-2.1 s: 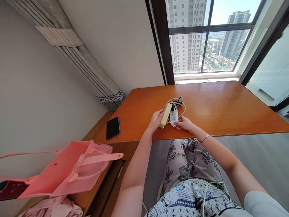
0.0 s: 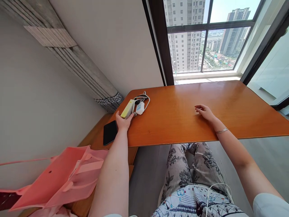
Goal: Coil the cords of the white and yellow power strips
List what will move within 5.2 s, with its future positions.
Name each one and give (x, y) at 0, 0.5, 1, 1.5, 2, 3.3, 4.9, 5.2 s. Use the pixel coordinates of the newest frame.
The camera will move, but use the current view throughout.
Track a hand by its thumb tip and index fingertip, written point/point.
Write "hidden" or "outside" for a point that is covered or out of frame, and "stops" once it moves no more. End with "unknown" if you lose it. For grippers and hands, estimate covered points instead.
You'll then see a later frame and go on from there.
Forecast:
yellow power strip with black cord: (129, 107) (127, 109) (127, 109) (127, 109) (127, 109) (127, 109) (132, 105) (145, 106)
white power strip with white cord: (141, 108) (140, 108) (140, 108) (140, 108) (140, 108) (140, 108) (145, 108) (159, 111)
right hand: (196, 109)/(194, 107) (196, 108)/(196, 111) (195, 109)/(195, 115) (194, 110)/(193, 113) (194, 113)/(192, 114) (194, 113)/(192, 114) (193, 114)/(192, 115) (194, 112)/(192, 110)

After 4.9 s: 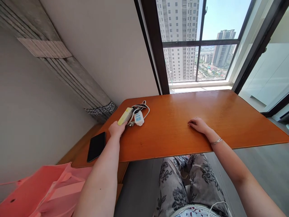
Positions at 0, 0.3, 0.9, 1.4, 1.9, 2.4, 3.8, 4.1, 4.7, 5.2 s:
yellow power strip with black cord: (125, 116) (137, 117) (176, 117) (172, 119) (173, 121) (171, 118) stops
white power strip with white cord: (139, 118) (153, 121) (186, 127) (186, 135) (184, 138) (179, 142) (166, 132) (160, 127) (163, 129) (160, 128)
right hand: (189, 123)/(188, 125) (189, 121)/(187, 120) (193, 117)/(199, 107) (195, 116)/(196, 110) (193, 115)/(195, 112) (194, 115)/(197, 110) (192, 116)/(191, 113) (193, 116)/(193, 112) (193, 116)/(192, 111) (193, 117)/(191, 114)

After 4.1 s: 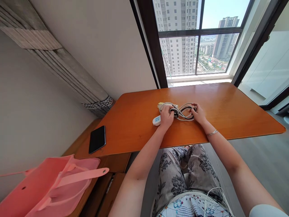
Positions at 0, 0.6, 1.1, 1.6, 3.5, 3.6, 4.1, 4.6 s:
white power strip with white cord: (158, 121) (161, 122) (157, 121) (159, 124) (164, 128) (164, 127) (161, 125) (160, 127)
left hand: (172, 111)/(175, 110) (183, 126)/(181, 128) (183, 119)/(180, 107) (181, 119)/(179, 111) (175, 117)/(171, 107) (172, 115)/(168, 106) (169, 115)/(166, 108) (168, 117)/(169, 110)
right hand: (191, 109)/(191, 105) (190, 110)/(190, 104) (191, 110)/(189, 107) (193, 105)/(193, 110) (198, 104)/(199, 101) (195, 108)/(198, 101) (199, 106)/(195, 103) (191, 107)/(190, 108)

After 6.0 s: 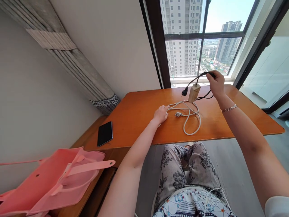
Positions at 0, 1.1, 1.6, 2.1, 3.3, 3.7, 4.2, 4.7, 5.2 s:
yellow power strip with black cord: (194, 93) (178, 109) (154, 104) (131, 104) (137, 111) (160, 113) (179, 131) (171, 122) (172, 123)
left hand: (168, 114)/(170, 107) (181, 85)/(177, 95) (137, 71)/(137, 86) (114, 82)/(118, 89) (127, 92)/(131, 97) (151, 89)/(150, 95) (177, 110)/(176, 116) (150, 86)/(158, 98) (171, 98)/(171, 105)
right hand: (207, 74)/(206, 75) (205, 83)/(204, 84) (216, 86)/(220, 83) (235, 90)/(240, 85) (228, 100)/(228, 101) (199, 103)/(196, 93) (188, 100)/(187, 102) (191, 117)/(190, 111) (189, 123)/(183, 120)

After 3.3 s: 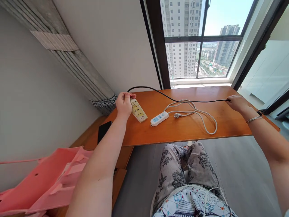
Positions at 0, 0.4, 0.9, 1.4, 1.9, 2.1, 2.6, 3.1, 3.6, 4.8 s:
yellow power strip with black cord: (138, 110) (160, 112) (178, 129) (171, 121) (171, 122) (176, 125) (184, 140) (184, 142) (181, 145) (177, 125)
left hand: (128, 92)/(131, 97) (151, 88)/(151, 95) (176, 109)/(175, 115) (151, 86)/(158, 97) (171, 97)/(170, 104) (179, 101)/(178, 108) (183, 105)/(183, 117) (179, 102)/(181, 118) (171, 103)/(172, 115) (168, 94)/(170, 101)
right hand: (226, 100)/(226, 101) (197, 103)/(195, 93) (187, 100)/(186, 102) (190, 116)/(189, 110) (188, 122)/(182, 119) (181, 128)/(178, 126) (183, 109)/(175, 107) (188, 105)/(183, 108) (193, 103)/(190, 108) (191, 131)/(183, 126)

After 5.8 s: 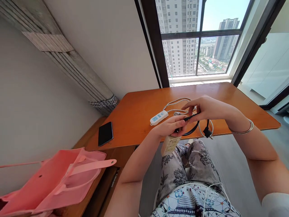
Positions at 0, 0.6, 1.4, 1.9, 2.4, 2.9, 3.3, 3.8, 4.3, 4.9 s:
yellow power strip with black cord: (171, 144) (177, 146) (176, 144) (177, 143) (176, 145) (174, 140) (175, 140) (183, 140) (185, 134) (189, 134)
left hand: (186, 121)/(184, 127) (158, 100)/(163, 115) (174, 112)/(174, 121) (177, 114)/(178, 121) (174, 114)/(175, 123) (173, 112)/(174, 119) (159, 102)/(162, 116) (169, 115)/(172, 122) (173, 116)/(174, 121) (190, 113)/(190, 110)
right hand: (187, 121)/(180, 112) (189, 113)/(184, 114) (191, 107)/(188, 110) (191, 109)/(190, 110) (190, 110)/(189, 110) (187, 121)/(184, 114) (191, 121)/(187, 115) (181, 120)/(180, 120) (189, 130)/(179, 115) (181, 134)/(183, 118)

